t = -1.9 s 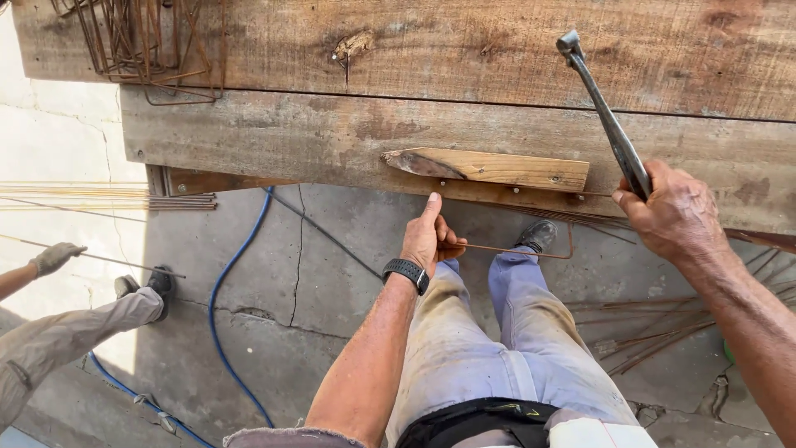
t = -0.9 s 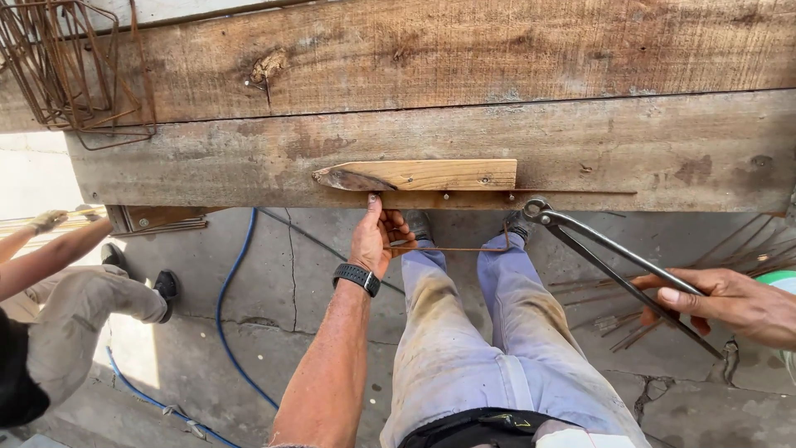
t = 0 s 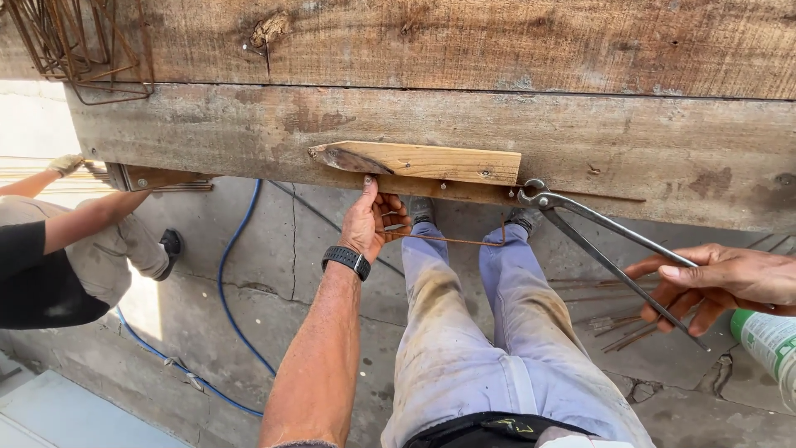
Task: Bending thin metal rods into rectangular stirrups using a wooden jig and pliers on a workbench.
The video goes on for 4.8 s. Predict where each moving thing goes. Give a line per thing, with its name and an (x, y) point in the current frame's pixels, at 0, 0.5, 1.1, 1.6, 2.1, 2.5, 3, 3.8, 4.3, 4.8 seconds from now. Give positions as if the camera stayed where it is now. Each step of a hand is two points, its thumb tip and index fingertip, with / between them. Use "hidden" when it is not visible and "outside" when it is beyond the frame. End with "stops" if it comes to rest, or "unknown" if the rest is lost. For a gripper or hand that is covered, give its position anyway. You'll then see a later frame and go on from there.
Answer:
long steel pincer pliers: (603, 243) (606, 242) (567, 263) (501, 265) (477, 263) (471, 254) (469, 248) (471, 253) (514, 296) (603, 210)
thin rod bent into a stirrup: (473, 241) (476, 241) (468, 243) (463, 241) (446, 243) (446, 244) (443, 242) (448, 244) (448, 247) (455, 250)
left hand: (371, 180)/(398, 205) (370, 180)/(398, 206) (371, 179)/(399, 206) (371, 180)/(402, 209) (371, 179)/(403, 213) (373, 178)/(403, 214) (373, 178)/(403, 213) (371, 179)/(400, 212) (374, 189)/(393, 214) (368, 188)/(381, 210)
right hand: (660, 274)/(627, 277) (657, 269)/(634, 280) (579, 330)/(591, 346) (461, 321)/(458, 328) (429, 301)/(422, 306) (418, 290)/(410, 294) (411, 278)/(403, 281) (421, 291)/(411, 280) (474, 352)/(472, 320) (522, 274)/(533, 267)

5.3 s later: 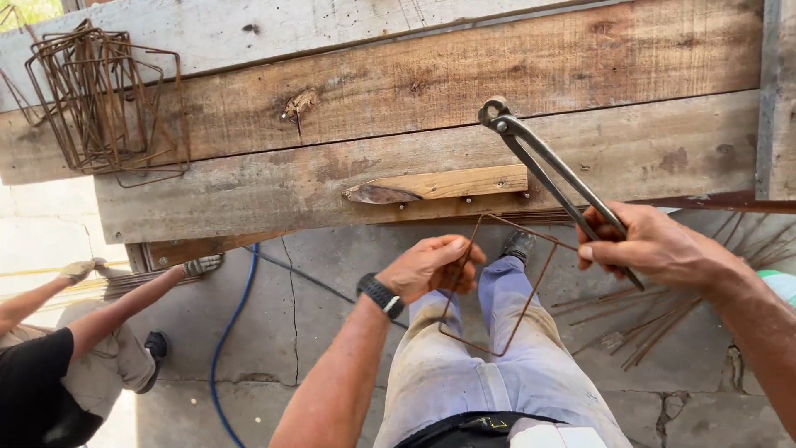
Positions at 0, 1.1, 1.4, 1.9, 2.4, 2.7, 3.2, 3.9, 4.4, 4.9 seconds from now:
long steel pincer pliers: (553, 180) (528, 124) (528, 123) (541, 120) (631, 224) (616, 230) (613, 223) (536, 270) (494, 254) (495, 260)
thin rod bent into a stirrup: (500, 284) (499, 250) (500, 250) (500, 246) (499, 249) (498, 248) (500, 245) (499, 252) (503, 253) (513, 259)
left hand: (462, 242)/(477, 261) (462, 211)/(474, 224) (464, 206)/(478, 223) (463, 209)/(475, 223) (461, 208)/(473, 225) (461, 209)/(473, 225) (461, 208)/(474, 224) (463, 208)/(475, 229) (462, 208)/(472, 230) (465, 215)/(481, 253)
right hand: (580, 249)/(583, 247) (544, 186)/(561, 178) (546, 186)/(563, 172) (558, 187)/(574, 178) (670, 244)/(647, 246) (663, 242)/(631, 255) (653, 234)/(669, 260) (525, 336)/(523, 331) (443, 300)/(446, 301) (456, 304)/(449, 298)

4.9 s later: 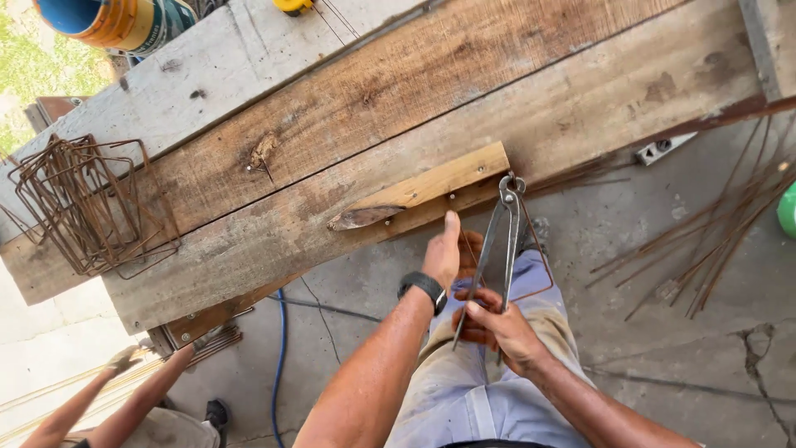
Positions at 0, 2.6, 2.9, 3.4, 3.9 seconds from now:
long steel pincer pliers: (498, 249) hidden (586, 135) (600, 78) outside
left hand: (453, 212)/(482, 245) (95, 249)/(86, 264) (269, 223)/(272, 223) (352, 214)/(353, 215) (473, 208)/(467, 196)

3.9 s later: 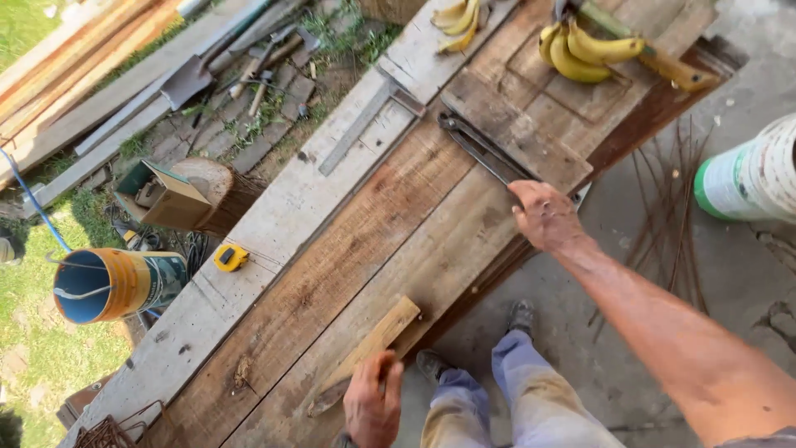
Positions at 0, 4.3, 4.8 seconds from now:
right hand: (516, 206)/(512, 187) (468, 304)/(467, 311) (477, 297)/(471, 307)

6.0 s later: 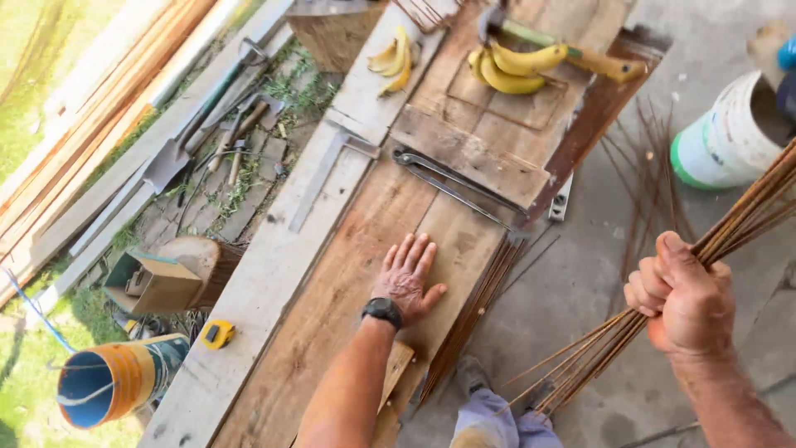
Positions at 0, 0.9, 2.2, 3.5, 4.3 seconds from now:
bundle of straight rusty rods: (690, 264) (208, 201) (282, 218) (324, 288) (293, 321)
left hand: (443, 288)/(434, 244) (329, 261)/(311, 288) (381, 270)/(382, 296) (285, 376)/(282, 373) (275, 372)/(269, 391)
right hand: (668, 237)/(682, 284) outside/(75, 286) (130, 347)/(235, 339) (354, 202)/(333, 204) (435, 325)/(440, 325)

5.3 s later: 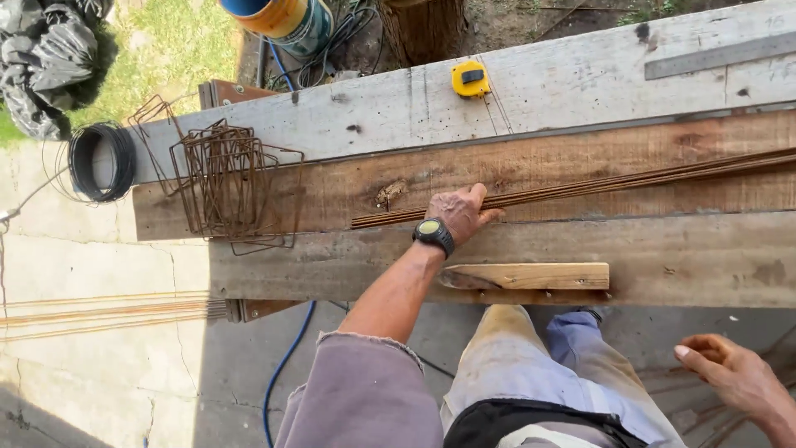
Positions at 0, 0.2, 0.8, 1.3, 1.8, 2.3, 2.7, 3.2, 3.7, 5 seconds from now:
single straight rusty rod: hidden hidden hidden hidden (551, 232) (499, 297) (477, 294) (446, 293) (456, 292) (437, 293)
left hand: (502, 213)/(474, 203) (505, 213)/(478, 203) (494, 212)/(479, 197) (481, 206)/(482, 200) (475, 237)/(475, 236) (416, 296)/(414, 296) (401, 296)/(401, 293) (409, 287)/(410, 271) (505, 296)/(498, 263) (510, 295)/(494, 264)
right hand: (677, 346)/(681, 347) (683, 354)/(682, 353) (688, 368)/(685, 371) (693, 379)/(691, 380) outside (706, 299)/(703, 293) (674, 288)/(675, 277) (622, 295)/(627, 289) (645, 293)/(648, 275) outside

